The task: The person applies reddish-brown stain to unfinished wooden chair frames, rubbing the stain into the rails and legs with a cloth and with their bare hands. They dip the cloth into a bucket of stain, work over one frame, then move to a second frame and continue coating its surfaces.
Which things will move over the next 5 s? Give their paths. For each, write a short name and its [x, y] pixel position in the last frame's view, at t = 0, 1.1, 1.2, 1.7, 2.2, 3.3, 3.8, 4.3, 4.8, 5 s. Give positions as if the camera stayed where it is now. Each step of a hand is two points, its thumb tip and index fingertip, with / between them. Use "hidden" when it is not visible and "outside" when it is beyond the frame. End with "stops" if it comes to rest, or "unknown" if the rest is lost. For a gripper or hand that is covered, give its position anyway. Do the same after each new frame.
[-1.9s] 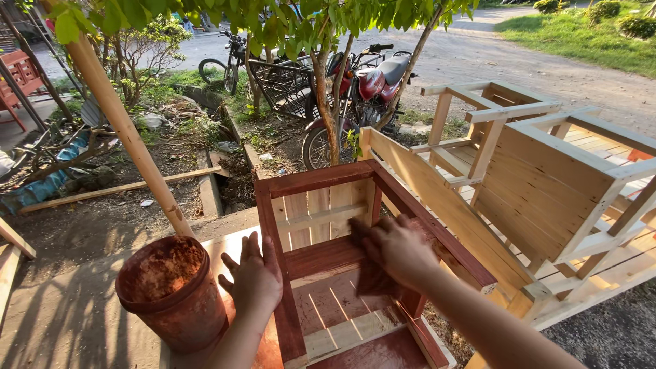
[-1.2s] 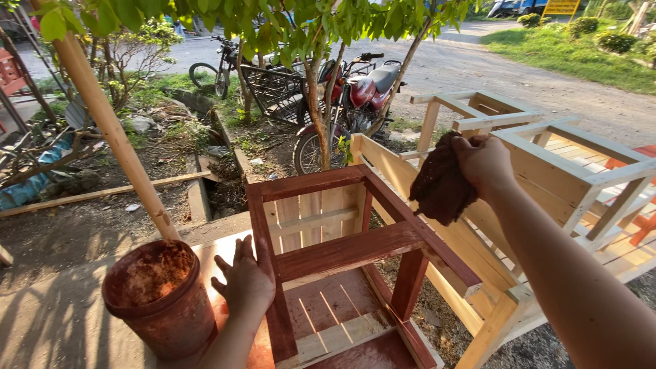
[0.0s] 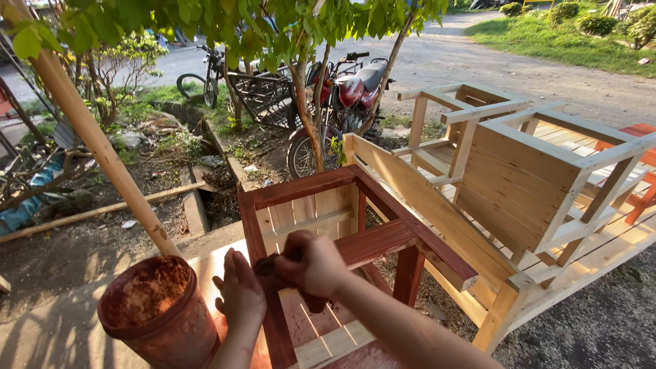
stain-soaked reddish-brown cloth: [287, 275] [296, 277] [279, 275] [402, 190] [407, 223] [379, 233] [259, 281] [334, 253] [395, 215] [394, 208]
left hand: [243, 256]/[234, 250] [240, 258]/[234, 253] [242, 256]/[231, 249] [246, 252]/[236, 247] [247, 253]/[238, 250] [242, 260]/[238, 249] [219, 265]/[221, 252] [245, 260]/[229, 247] [239, 256]/[226, 246] [238, 253]/[229, 246]
right hand: [277, 261]/[289, 260] [289, 272]/[291, 258] [274, 271]/[284, 262] [391, 198]/[401, 178] [408, 245]/[398, 212] [371, 240]/[376, 230] [253, 292]/[251, 272] [325, 249]/[337, 244] [385, 214]/[394, 211] [379, 200]/[387, 198]

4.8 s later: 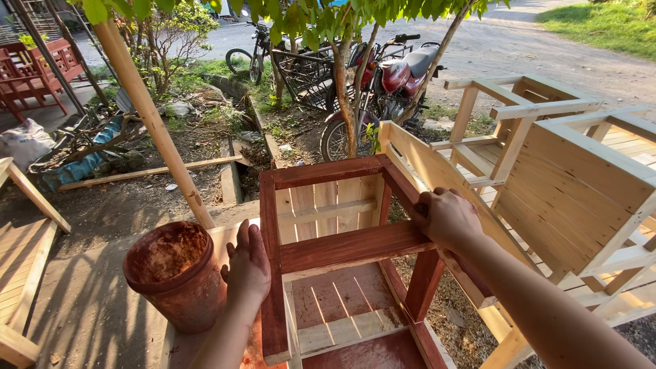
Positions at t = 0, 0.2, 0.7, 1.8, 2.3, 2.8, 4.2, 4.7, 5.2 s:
stain-soaked reddish-brown cloth: [421, 212] [420, 204] [388, 263] [425, 248] [334, 273] [312, 298] [308, 281] [320, 283] [300, 327]
partly red-stained wooden chair: [354, 256] [352, 256] [356, 254] [364, 247] [364, 247] [356, 253] [356, 245] [354, 245] [354, 251]
left hand: [256, 232]/[247, 221] [256, 229]/[250, 221] [276, 227]/[281, 226] [291, 227]/[298, 243] [291, 221]/[299, 239] [263, 227]/[276, 226] [259, 232]/[298, 239] [257, 249]/[278, 250] [240, 264]/[264, 254]
right hand: [411, 209]/[421, 208] [405, 194]/[415, 193] [381, 251]/[389, 240] [444, 236]/[451, 231] [328, 288]/[330, 271] [318, 293]/[316, 274] [305, 289]/[304, 272] [325, 279]/[329, 261] [293, 308]/[286, 283]

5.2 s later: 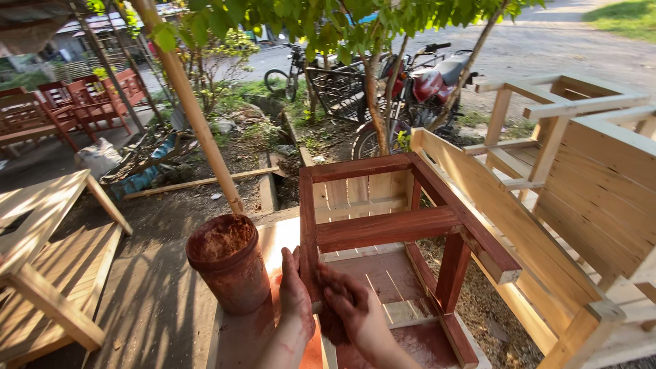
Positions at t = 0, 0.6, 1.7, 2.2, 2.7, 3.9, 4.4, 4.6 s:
stain-soaked reddish-brown cloth: [334, 311] [327, 297] [325, 281] [356, 316] [403, 272] [454, 293] [428, 254] [432, 255]
left hand: [281, 252]/[301, 247] [277, 257]/[302, 248] [282, 253]/[304, 248] [307, 254]/[284, 237] [410, 261]/[395, 252] [447, 273]/[447, 284] [435, 241]/[425, 241] [438, 242]/[430, 240]
right hand: [327, 292]/[321, 270] [318, 267]/[311, 255] [336, 252]/[328, 249] [369, 279]/[356, 277] [445, 288]/[429, 279] [474, 263]/[462, 273] [477, 261]/[472, 278] [475, 264]/[469, 282]

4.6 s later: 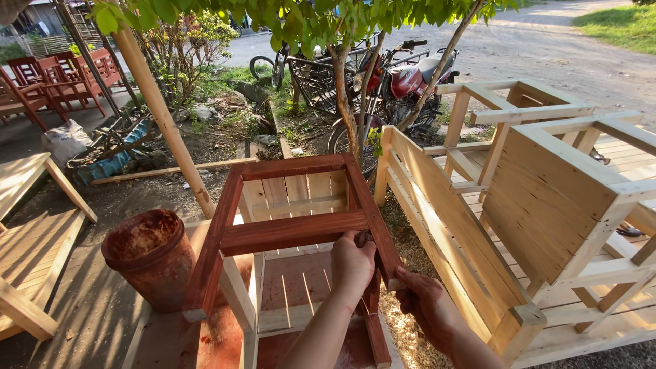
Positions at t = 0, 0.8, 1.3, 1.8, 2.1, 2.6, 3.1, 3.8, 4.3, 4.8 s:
stain-soaked reddish-brown cloth: [367, 256] [347, 236] [353, 249] [350, 266] [353, 285] [365, 299] [360, 292] [356, 293] [357, 304] [371, 313]
left hand: [373, 244]/[368, 241] [344, 211]/[332, 209] [363, 260]/[348, 227] [366, 259]/[335, 241] [350, 256]/[347, 228] [353, 242]/[357, 234] [361, 230]/[360, 222] [357, 227]/[360, 219] [360, 228]/[354, 226] [371, 237]/[370, 235]

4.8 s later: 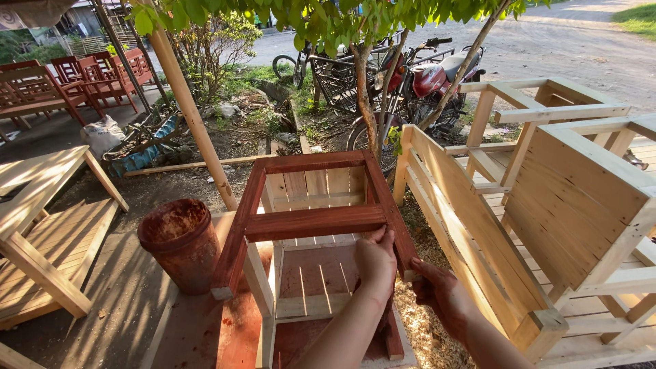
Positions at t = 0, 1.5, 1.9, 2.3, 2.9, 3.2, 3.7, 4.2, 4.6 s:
stain-soaked reddish-brown cloth: [385, 307] [293, 288] [280, 302] [286, 307] [291, 315] [300, 300] [289, 311] [296, 284] [322, 283]
partly red-stained wooden chair: [316, 238] [338, 235] [341, 235] [340, 236] [339, 232] [338, 230] [338, 234] [335, 233] [330, 234]
left hand: [388, 233]/[388, 231] [237, 222]/[240, 229] [251, 227]/[277, 242] [253, 225]/[272, 233] [246, 225]/[273, 227] [250, 225]/[268, 228] [257, 227]/[279, 228] [254, 238]/[272, 231] [266, 250]/[273, 234]
right hand: [419, 260]/[411, 274] [290, 242]/[277, 252] [277, 236]/[264, 246] [280, 254]/[282, 257] [290, 296]/[288, 286] [306, 261]/[300, 258] [281, 234]/[272, 240] [310, 239]/[300, 235] [350, 250]/[340, 245]

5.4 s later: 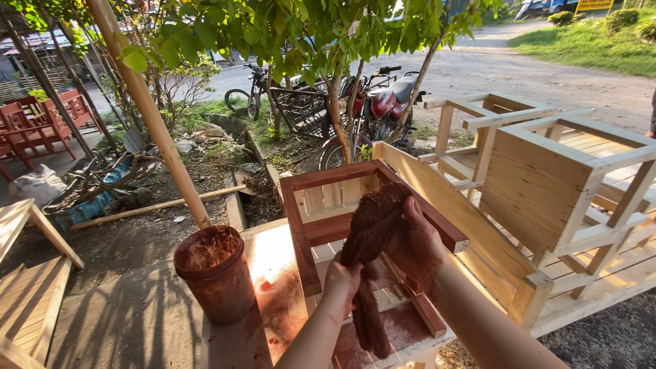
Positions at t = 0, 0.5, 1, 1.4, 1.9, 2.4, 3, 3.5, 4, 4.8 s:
stain-soaked reddish-brown cloth: [371, 241] [365, 222] [339, 171] [338, 214] [336, 227] [357, 228] [357, 228] [358, 227] [357, 229] [333, 237]
partly red-stained wooden chair: [361, 240] [361, 240] [361, 240] [361, 240] [361, 240] [342, 243] [338, 245] stops
left hand: [360, 262]/[353, 259] [348, 212]/[357, 198] [327, 161]/[319, 159] [332, 208]/[325, 193] [324, 209]/[324, 201] [354, 200]/[355, 172] [350, 193]/[353, 159] [366, 201]/[352, 190] [366, 195]/[359, 191] [345, 198]/[340, 193]
right hand: [413, 199]/[390, 193] [385, 212]/[385, 199] [340, 161]/[337, 146] [334, 187]/[336, 180] [350, 194]/[349, 185] [399, 194]/[387, 205] [393, 201]/[389, 204] [398, 199]/[382, 215] [403, 197]/[381, 213] [395, 208]/[383, 218]

